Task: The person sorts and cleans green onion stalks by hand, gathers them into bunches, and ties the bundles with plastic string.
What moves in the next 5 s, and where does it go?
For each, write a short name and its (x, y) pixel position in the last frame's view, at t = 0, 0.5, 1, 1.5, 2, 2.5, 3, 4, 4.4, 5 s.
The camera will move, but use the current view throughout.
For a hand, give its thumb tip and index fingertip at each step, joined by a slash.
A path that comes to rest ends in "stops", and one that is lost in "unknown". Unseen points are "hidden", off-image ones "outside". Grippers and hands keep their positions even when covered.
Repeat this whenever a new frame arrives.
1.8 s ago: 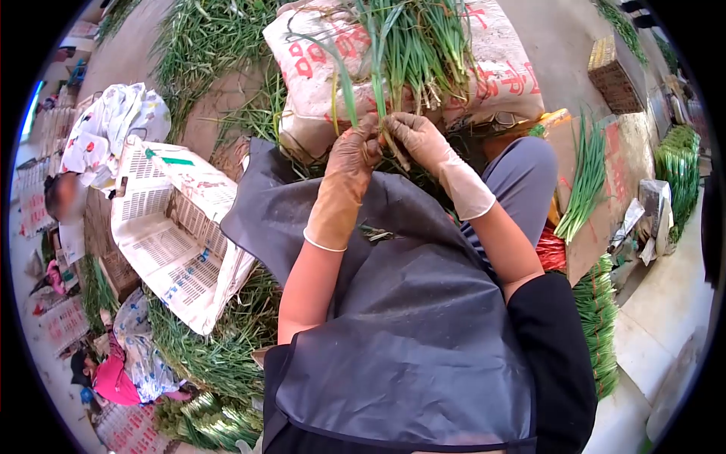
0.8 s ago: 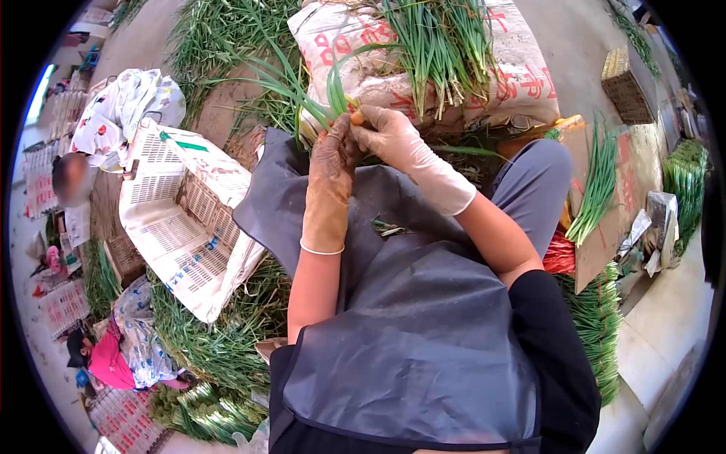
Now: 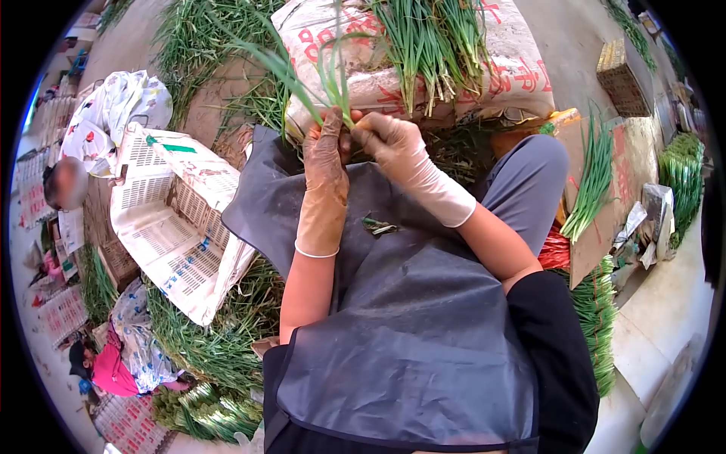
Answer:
bunch of green onions: (323, 104) (341, 110) (199, 128) (317, 104) (329, 104) (268, 117) (249, 117) (258, 128) (237, 120) (329, 112)
green onion stalk: hidden (410, 72) (408, 74) (372, 67) (350, 95) (305, 109) (282, 117) hidden hidden hidden
green onion stalk: hidden hidden hidden hidden (376, 63) (376, 63) (376, 63) (376, 63) (374, 61) (361, 116)
left hand: (338, 110)/(343, 109) (358, 130)/(360, 129) (197, 124)/(208, 114) (343, 105)/(354, 105) (358, 112)/(365, 107) (303, 108)/(307, 100) (280, 108)/(283, 106) (289, 122)/(291, 121) (266, 117)/(279, 117) (355, 118)/(360, 119)
right hand: (357, 134)/(361, 132) (370, 125)/(374, 127) (409, 127)/(422, 129) (398, 96)/(398, 97) (374, 120)/(374, 123) (383, 125)/(391, 115) (372, 139)/(378, 141) (327, 143)/(335, 129) (367, 99)/(382, 104) (385, 133)/(385, 142)

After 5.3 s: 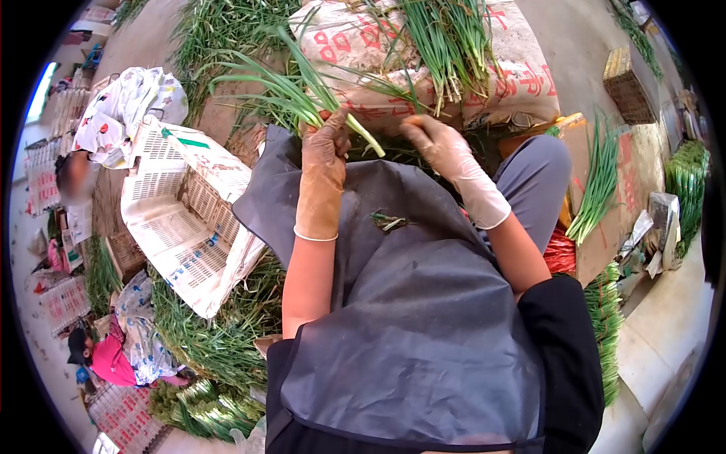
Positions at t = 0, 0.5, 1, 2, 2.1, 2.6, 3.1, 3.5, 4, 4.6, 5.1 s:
bunch of green onions: (302, 108) (299, 107) (287, 135) (342, 88) (343, 92) (218, 105) (272, 104) (285, 110) (313, 98) (245, 117) (248, 91)
green onion stalk: (335, 106) (314, 110) hidden hidden hidden hidden hidden hidden hidden hidden hidden
thin green onion stalk: hidden (419, 107) (419, 107) (414, 121) (408, 126) (405, 129) (405, 129) (418, 138) (341, 134) hidden hidden
left hand: (344, 109)/(330, 115) (323, 115)/(327, 115) (297, 157)/(317, 158) (353, 92)/(358, 93) (357, 96)/(363, 97) (229, 102)/(242, 88) (279, 100)/(295, 91) (309, 102)/(320, 99) (344, 101)/(345, 104) (254, 104)/(259, 105) (261, 94)/(269, 82)
right hand: (409, 138)/(419, 134) (394, 172)/(404, 172) (397, 69)/(387, 75) (412, 99)/(421, 93) (395, 104)/(394, 103) (424, 126)/(431, 116) (412, 114)/(420, 112) (420, 87)/(417, 111) (400, 143)/(409, 144) (450, 60)/(445, 71) (455, 71)/(464, 73)

